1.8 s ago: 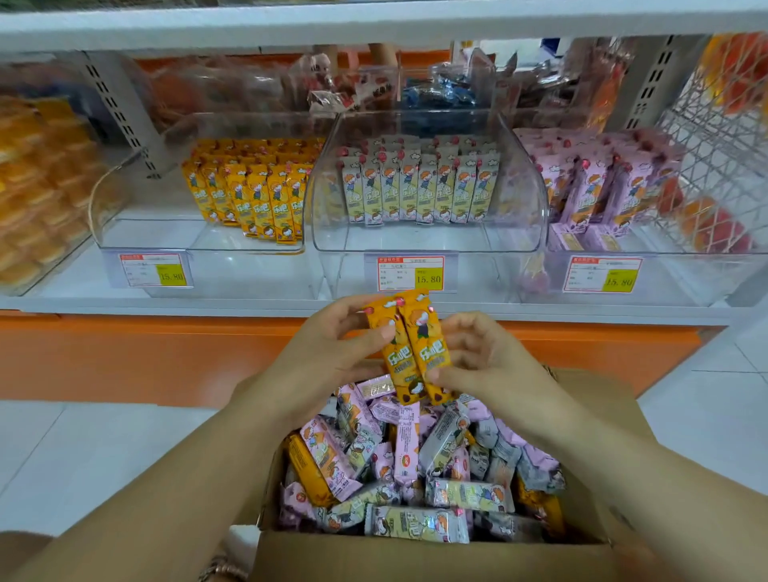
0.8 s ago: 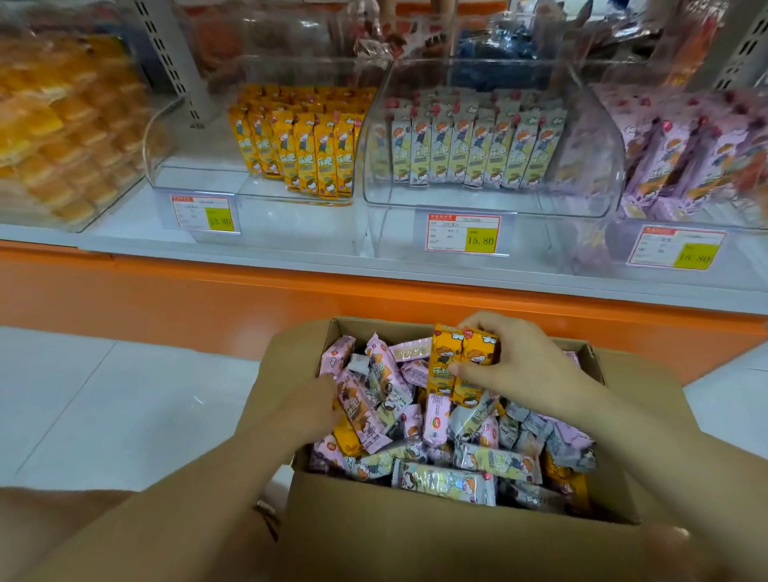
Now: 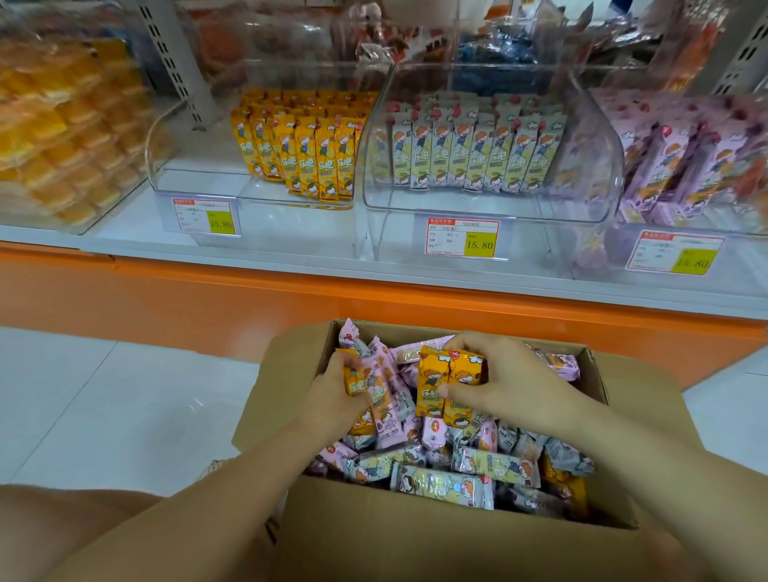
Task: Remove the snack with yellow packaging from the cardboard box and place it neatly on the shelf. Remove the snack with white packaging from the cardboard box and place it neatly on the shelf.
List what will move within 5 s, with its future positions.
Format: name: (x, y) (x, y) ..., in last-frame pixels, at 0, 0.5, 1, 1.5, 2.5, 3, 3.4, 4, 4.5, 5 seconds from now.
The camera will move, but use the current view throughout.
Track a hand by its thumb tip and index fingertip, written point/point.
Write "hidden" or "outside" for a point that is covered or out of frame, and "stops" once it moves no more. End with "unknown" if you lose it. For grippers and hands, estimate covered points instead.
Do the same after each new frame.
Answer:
pair of yellow snack packs: (448, 385) (456, 377) (344, 217) (289, 160) (287, 171) (287, 175) (300, 155) (264, 155) stops
yellow snack pack: (358, 391) (400, 384) (227, 194) (203, 125) (237, 161) (238, 162) (238, 159) stops
pink snack pack: (433, 432) (433, 432) (433, 432) (433, 432) (433, 432) (433, 432) (433, 432) (433, 432) (448, 395) (447, 401)
left hand: (371, 391)/(362, 363) (434, 361)/(422, 330) (297, 190)/(304, 144) (233, 132)/(226, 97) (219, 109)/(244, 102) (226, 115)/(238, 85) (262, 116)/(253, 82) (420, 385)/(420, 364) (456, 397)/(443, 367) (457, 403)/(452, 361)
right hand: (432, 387)/(436, 365) (434, 375)/(436, 352) (282, 204)/(288, 132) (227, 131)/(226, 100) (257, 132)/(255, 110) (256, 137)/(261, 104) (266, 116)/(265, 102) (491, 406)/(484, 379) (486, 410)/(496, 366) (462, 409)/(474, 388)

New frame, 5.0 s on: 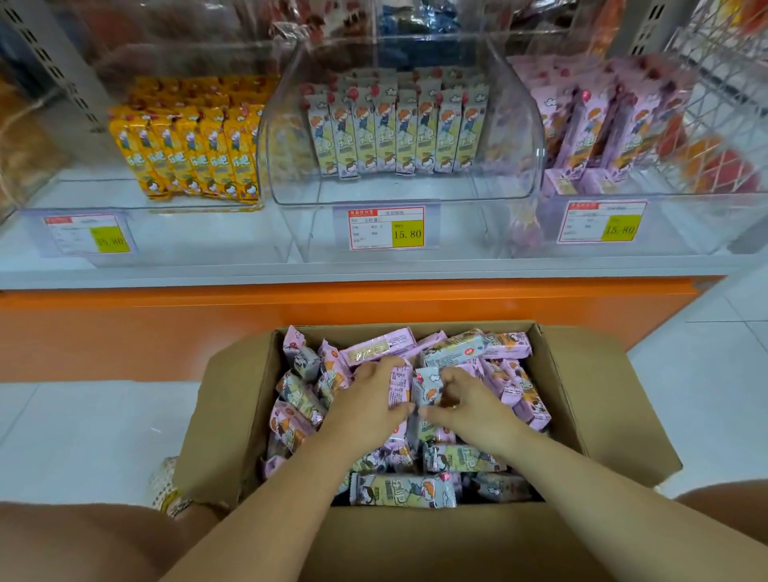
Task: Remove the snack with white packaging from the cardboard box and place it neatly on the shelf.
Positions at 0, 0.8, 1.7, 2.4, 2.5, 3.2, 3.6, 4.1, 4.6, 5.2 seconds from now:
white snack pack: (427, 396) (404, 343) (423, 370) (399, 387) (389, 385) (380, 365) (370, 174) (429, 145) stops
white snack pack: (454, 350) (449, 352) (463, 378) (427, 382) (415, 379) (409, 369) (424, 167) (449, 148) stops
white snack pack: (463, 458) (463, 458) (463, 458) (463, 458) (463, 458) (481, 412) (549, 170) (485, 117) (475, 139) (474, 140)
pink snack pack: (398, 402) (402, 421) stops
left hand: (412, 399)/(404, 356) (415, 361)/(397, 325) (448, 378)/(439, 342) (424, 374)/(422, 353) (413, 374)/(410, 348) (406, 359)/(410, 327) (415, 148)/(406, 75) (448, 131)/(447, 95) (452, 125)/(448, 102) (448, 150)/(441, 82)
right hand: (416, 406)/(429, 381) (461, 337)/(474, 323) (461, 374)/(458, 329) (455, 373)/(452, 344) (472, 425)/(459, 405) (484, 414)/(472, 383) (538, 178)/(548, 99) (487, 109)/(477, 68) (493, 76)/(479, 84) (494, 88)/(481, 108)

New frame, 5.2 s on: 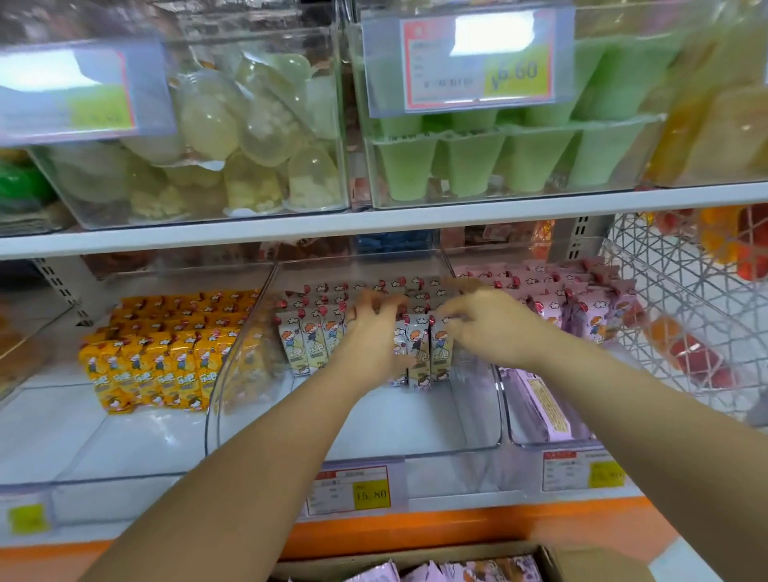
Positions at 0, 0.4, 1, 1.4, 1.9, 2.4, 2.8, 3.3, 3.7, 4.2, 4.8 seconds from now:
left hand: (415, 360)/(403, 297) (394, 354)/(396, 314) outside outside outside outside outside outside outside outside outside
right hand: (449, 319)/(441, 328) (491, 428)/(465, 417) outside outside outside outside outside outside outside outside outside

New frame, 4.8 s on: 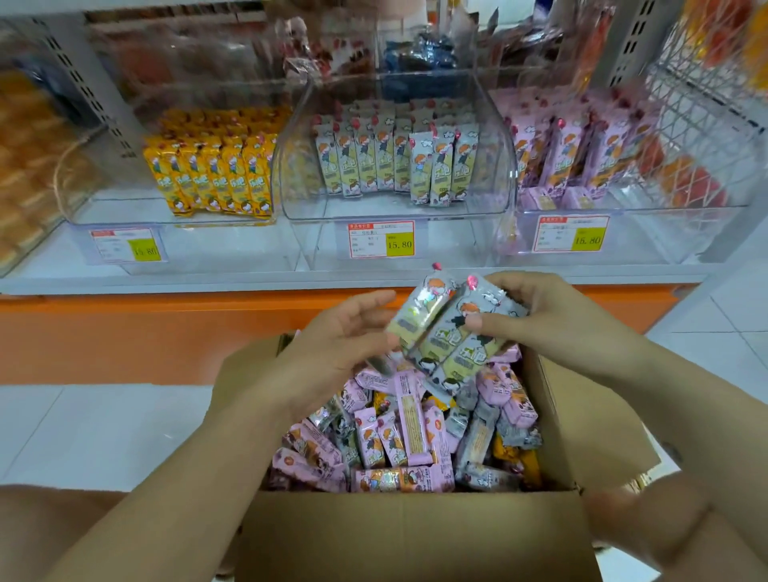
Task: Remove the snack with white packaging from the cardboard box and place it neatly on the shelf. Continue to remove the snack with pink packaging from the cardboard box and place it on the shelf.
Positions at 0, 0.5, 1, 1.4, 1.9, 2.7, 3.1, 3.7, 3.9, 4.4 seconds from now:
white snack pack: (478, 348) (438, 159) (398, 166) (383, 168) (397, 158) (400, 164) stops
white snack pack: (451, 326) (406, 138) (379, 159) (363, 173) (376, 159) (379, 165) stops
white snack pack: (419, 312) (363, 118) (354, 147) (354, 150) (354, 154) (358, 168) stops
pink snack pack: (413, 419) (413, 419) (413, 419) (413, 419) (413, 419) (413, 419) (404, 409) (403, 395) (403, 406) (402, 389)
pink snack pack: (438, 446) (438, 446) (438, 446) (438, 446) (438, 446) (438, 446) (438, 446) (438, 446) (433, 444) (426, 431)
left hand: (397, 341)/(403, 296) (377, 132)/(385, 96) (362, 153)/(356, 144) (359, 150)/(335, 124) (366, 161)/(343, 111) (396, 391)/(400, 369) (414, 426)/(404, 407) (416, 392)/(397, 367) (411, 397)/(401, 370) (407, 383)/(403, 358)
right hand: (465, 321)/(454, 301) (405, 133)/(400, 94) (378, 149)/(377, 117) (384, 150)/(390, 109) (400, 142)/(394, 114) (460, 394)/(452, 382) (406, 437)/(424, 383) (424, 415)/(421, 396) (420, 434)/(414, 392) (412, 419)/(419, 401)

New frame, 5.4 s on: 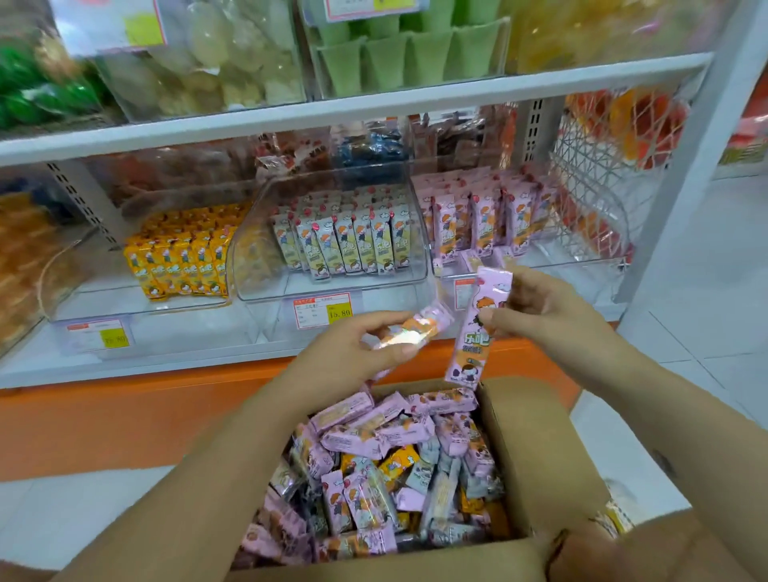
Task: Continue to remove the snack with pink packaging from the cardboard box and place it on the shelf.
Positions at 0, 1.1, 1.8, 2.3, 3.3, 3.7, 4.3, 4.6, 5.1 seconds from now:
pink snack pack: (410, 336) (631, 183) (551, 185) (537, 192) (540, 194) (540, 194) (541, 194) (541, 189) (536, 195)
pink snack pack: (479, 326) (638, 218) (564, 207) (553, 214) (549, 221) (552, 217) (554, 202) stops
left hand: (419, 342)/(422, 311) (573, 166)/(587, 162) (510, 200)/(518, 181) (510, 185)/(512, 184) (525, 188)/(515, 182) (530, 214)/(483, 194) (508, 217)/(504, 176) (487, 208)/(485, 179) (493, 206)/(511, 197)
right hand: (476, 316)/(472, 285) (589, 212)/(611, 176) (553, 197)/(558, 185) (544, 197)/(543, 184) (546, 212)/(541, 167) (524, 208)/(547, 171) (545, 195)/(536, 176) (529, 209)/(516, 206) (524, 248)/(495, 241)

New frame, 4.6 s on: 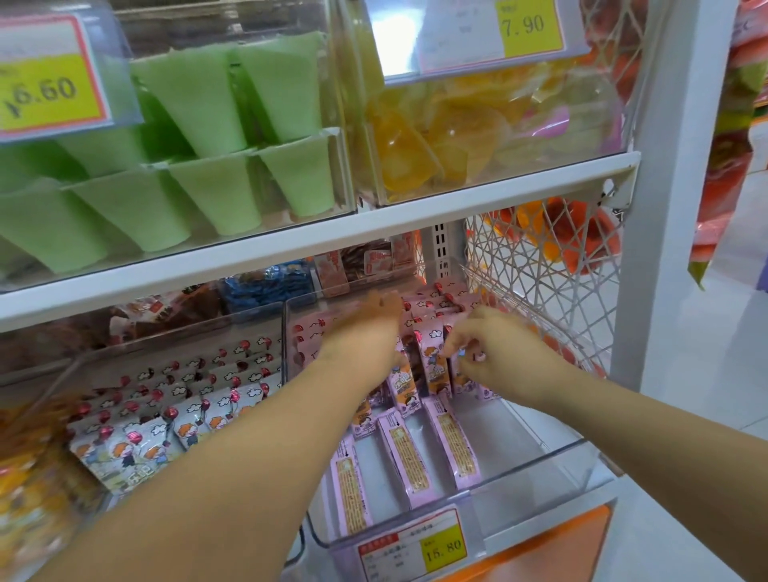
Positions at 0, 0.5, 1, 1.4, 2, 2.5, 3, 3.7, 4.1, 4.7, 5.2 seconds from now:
pink snack pack: (452, 439) (452, 439) (461, 431) (442, 372) (419, 360) (416, 368) (416, 366) (420, 370) (414, 369) stops
left hand: (401, 353)/(390, 315) (407, 353)/(428, 335) (402, 345)/(428, 323) (390, 347)/(409, 313) (373, 345)/(386, 329) (403, 353)/(416, 309) (402, 339)/(400, 312) (391, 350)/(401, 326) (392, 344)/(396, 320) (375, 369)/(389, 376) (394, 477)/(422, 449)
right hand: (454, 354)/(436, 351) (462, 410)/(421, 400) (473, 465)/(433, 429) (435, 381)/(418, 353) (419, 360)/(410, 323) (459, 348)/(452, 331) (463, 373)/(441, 347) (432, 409)/(411, 387) (419, 366)/(387, 316) (411, 352)/(367, 328) (413, 353)/(367, 324)

